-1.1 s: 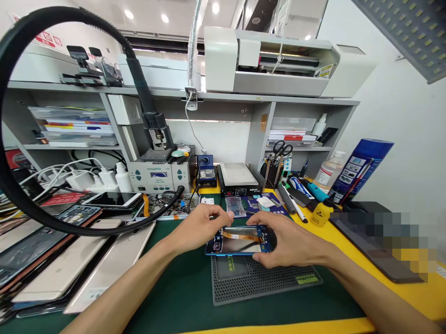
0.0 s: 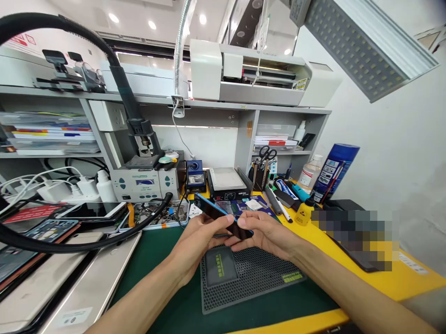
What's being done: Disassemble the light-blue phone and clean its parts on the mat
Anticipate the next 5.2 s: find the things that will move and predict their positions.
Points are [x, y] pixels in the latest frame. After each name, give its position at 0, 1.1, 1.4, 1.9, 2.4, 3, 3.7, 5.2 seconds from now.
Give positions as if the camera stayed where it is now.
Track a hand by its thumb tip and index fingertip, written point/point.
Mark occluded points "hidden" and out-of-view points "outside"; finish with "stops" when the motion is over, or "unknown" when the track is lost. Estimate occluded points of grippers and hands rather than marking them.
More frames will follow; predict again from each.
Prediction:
dark-blue phone frame with orange flex cable: [223, 217] [222, 217] [221, 219] [219, 213] [217, 211] [224, 199] [216, 205] [223, 213]
left hand: [235, 214]/[235, 219] [229, 223]/[226, 227] [228, 226]/[229, 227] [220, 226]/[225, 203] [211, 219]/[222, 193] [223, 201]/[223, 208] [216, 208]/[222, 196] [230, 219]/[228, 205]
right hand: [237, 222]/[242, 226] [229, 225]/[243, 229] [228, 229]/[244, 232] [235, 250]/[238, 229] [238, 243]/[232, 239] [236, 227]/[237, 223] [238, 217]/[238, 228] [232, 232]/[226, 234]

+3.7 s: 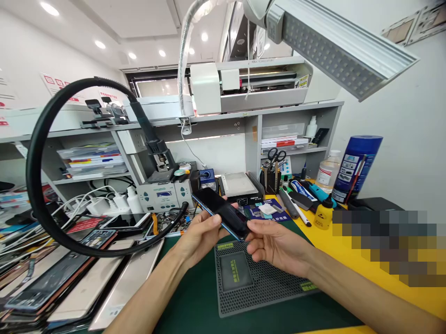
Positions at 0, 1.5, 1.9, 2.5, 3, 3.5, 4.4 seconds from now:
dark-blue phone frame with orange flex cable: [222, 213] [227, 221] [240, 215] [236, 228] [238, 241] [241, 231] [174, 268]
left hand: [223, 215]/[230, 203] [237, 225]/[237, 212] [238, 215]/[234, 211] [237, 231]/[239, 236] [231, 221]/[236, 227] [238, 225]/[228, 223] [175, 277]/[167, 264]
right hand: [246, 223]/[247, 234] [241, 238]/[236, 240] [239, 240]/[240, 243] [234, 255]/[230, 253] [233, 256]/[242, 266] [234, 246]/[239, 253] [242, 313]/[226, 308]

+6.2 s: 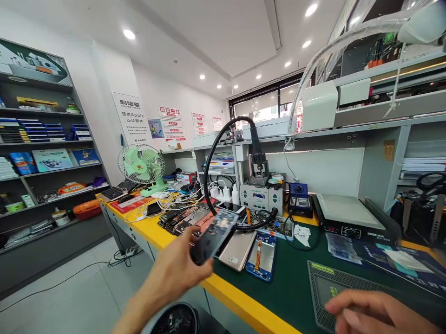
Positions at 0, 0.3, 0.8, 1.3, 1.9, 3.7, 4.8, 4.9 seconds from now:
light-blue phone with exposed internals: [215, 237] [325, 264] [346, 272] [360, 285] [357, 288] [358, 291] [344, 271] [337, 263]
yellow needle-tip squeeze bottle: outside outside outside outside outside outside outside [422, 258]
left hand: [208, 259]/[202, 232] [321, 299]/[308, 249] [321, 271]/[336, 250] [350, 274]/[356, 270] [343, 271]/[371, 277] [344, 268]/[367, 267] [325, 244]/[337, 246] [318, 237]/[328, 241]

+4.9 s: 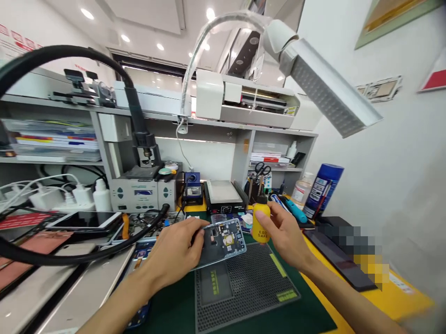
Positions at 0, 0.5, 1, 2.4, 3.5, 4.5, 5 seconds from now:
light-blue phone with exposed internals: [216, 243] [208, 246] [207, 243] [204, 234] hidden hidden [203, 237]
yellow needle-tip squeeze bottle: [261, 223] [247, 246] [247, 247] [238, 261] hidden hidden [239, 260]
left hand: [202, 229]/[210, 228] [214, 235]/[195, 242] [205, 229]/[191, 241] [204, 228]/[195, 229] unknown
right hand: [257, 212]/[257, 215] [238, 247]/[240, 234] [239, 248]/[241, 232] [226, 259]/[231, 256] unknown

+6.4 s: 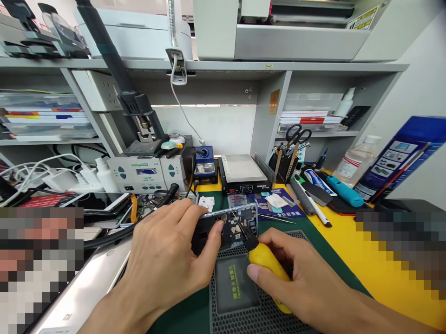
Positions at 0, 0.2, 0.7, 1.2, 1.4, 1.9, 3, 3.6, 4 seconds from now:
yellow needle-tip squeeze bottle: [268, 267] [268, 267] [268, 266] [272, 268] [272, 268] [264, 275] [262, 278] [264, 274] [267, 273]
left hand: [216, 224]/[208, 218] [216, 225]/[208, 219] [216, 224]/[208, 219] [213, 219]/[204, 223] [212, 219]/[204, 222] [217, 227]/[212, 225] [218, 229]/[217, 222] [215, 227]/[214, 222] [214, 227]/[212, 221]
right hand: [250, 263]/[258, 262] [250, 262]/[258, 262] [251, 262]/[258, 261] [252, 261]/[258, 261] [252, 263]/[256, 259] [246, 273]/[251, 268] [242, 274]/[252, 274] [245, 268]/[252, 269] [246, 264]/[255, 269]

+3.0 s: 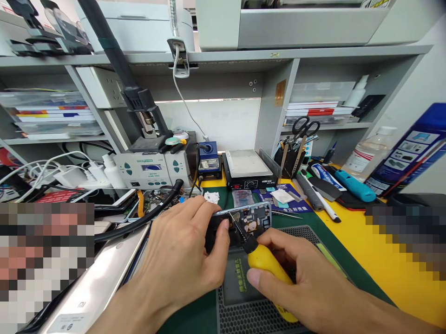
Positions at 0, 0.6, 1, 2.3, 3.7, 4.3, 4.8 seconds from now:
yellow needle-tip squeeze bottle: [269, 272] [271, 268] [274, 267] [278, 264] [275, 266] [274, 267] [269, 271]
right hand: [249, 267]/[259, 268] [252, 262]/[259, 263] [253, 258]/[262, 263] [255, 253]/[265, 257] [253, 258]/[259, 259] [252, 261]/[262, 266] [249, 268]/[255, 269]

